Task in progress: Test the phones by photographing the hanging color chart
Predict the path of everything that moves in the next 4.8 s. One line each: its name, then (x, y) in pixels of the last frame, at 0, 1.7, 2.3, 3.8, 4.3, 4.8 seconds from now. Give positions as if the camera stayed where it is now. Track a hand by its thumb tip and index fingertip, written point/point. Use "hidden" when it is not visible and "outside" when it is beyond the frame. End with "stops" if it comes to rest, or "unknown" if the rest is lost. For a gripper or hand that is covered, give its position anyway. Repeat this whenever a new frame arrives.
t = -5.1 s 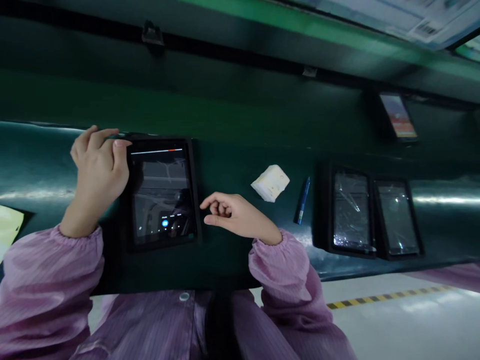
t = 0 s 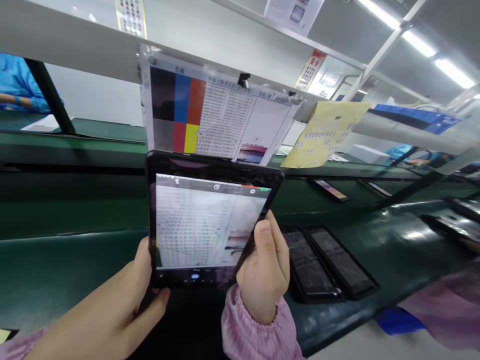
folded white cloth pad: hidden (234, 249) (204, 234) (191, 241) stops
left hand: (162, 281)/(171, 225) (143, 330)/(130, 294) (147, 321)/(133, 288) (153, 340)/(131, 287) (154, 347)/(130, 287) (151, 336)/(125, 288)
right hand: (259, 225)/(268, 213) (225, 257)/(239, 234) (194, 244)/(210, 226) (193, 247)/(194, 241) stops

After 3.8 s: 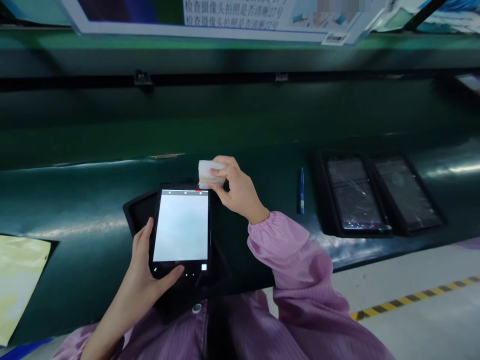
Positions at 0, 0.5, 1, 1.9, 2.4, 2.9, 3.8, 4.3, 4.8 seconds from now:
black tablet: (181, 232) (182, 233) (184, 233) (175, 249) (182, 245) (188, 242) (211, 90) (134, 38) (134, 38)
black tray: (146, 225) (146, 225) (146, 225) (146, 225) (170, 234) (194, 244) (210, 104) (128, 41) (128, 41)
folded white cloth pad: (211, 174) (211, 174) (210, 174) (228, 163) (232, 160) (227, 163) (254, 152) (237, 156) (197, 167)
left hand: (179, 259)/(149, 218) (178, 267)/(147, 219) (174, 259)/(144, 218) (154, 270)/(145, 245) unknown
right hand: (212, 182)/(212, 175) (213, 181)/(213, 174) (212, 183)/(213, 174) (223, 171)/(234, 152) (228, 169)/(242, 150) (229, 171)/(243, 153) (263, 158)/(277, 142) unknown

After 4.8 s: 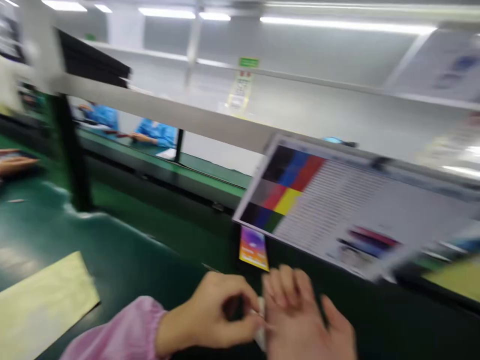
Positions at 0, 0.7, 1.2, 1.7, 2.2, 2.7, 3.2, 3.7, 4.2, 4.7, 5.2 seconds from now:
left hand: (268, 329)/(265, 320) (252, 321)/(258, 320) (254, 322)/(257, 327) (258, 324)/(255, 326) (236, 308)/(241, 290) (244, 308)/(243, 283) (249, 309)/(245, 298) (251, 309)/(247, 305) (250, 309)/(247, 302) (247, 311)/(251, 297) (243, 312)/(260, 294)
right hand: (315, 295)/(308, 306) (316, 307)/(292, 328) (310, 307)/(287, 332) (309, 309)/(288, 336) (307, 298)/(289, 320) (310, 305)/(274, 307) (305, 308)/(277, 311) (303, 309)/(275, 311) (302, 308)/(276, 313) (306, 310)/(279, 316) (314, 326)/(282, 325)

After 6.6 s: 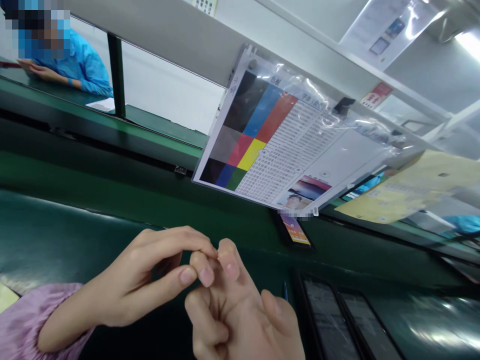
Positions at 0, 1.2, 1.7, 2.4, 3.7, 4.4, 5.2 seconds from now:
left hand: (196, 271)/(219, 257) (195, 255)/(198, 256) (197, 253)/(200, 253) (195, 250)/(198, 254) stops
right hand: (276, 285)/(234, 281) (222, 249)/(231, 252) (218, 258)/(224, 253) (216, 257)/(219, 250) (212, 259)/(220, 248) stops

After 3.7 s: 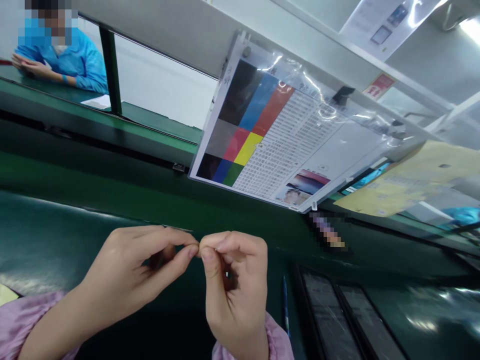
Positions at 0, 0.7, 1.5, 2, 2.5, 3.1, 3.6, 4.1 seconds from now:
left hand: (191, 244)/(194, 248) (193, 243)/(196, 246) (193, 244)/(195, 248) (193, 243)/(195, 246) (196, 244)/(195, 245) (191, 245)/(191, 246) (189, 257)/(193, 261) (189, 261)/(193, 265)
right hand: (208, 254)/(215, 243) (207, 253)/(216, 242) (207, 253)/(216, 246) (212, 250)/(222, 250) (214, 250)/(221, 248) (214, 249)/(222, 260) (216, 245)/(231, 251) (218, 246)/(231, 252)

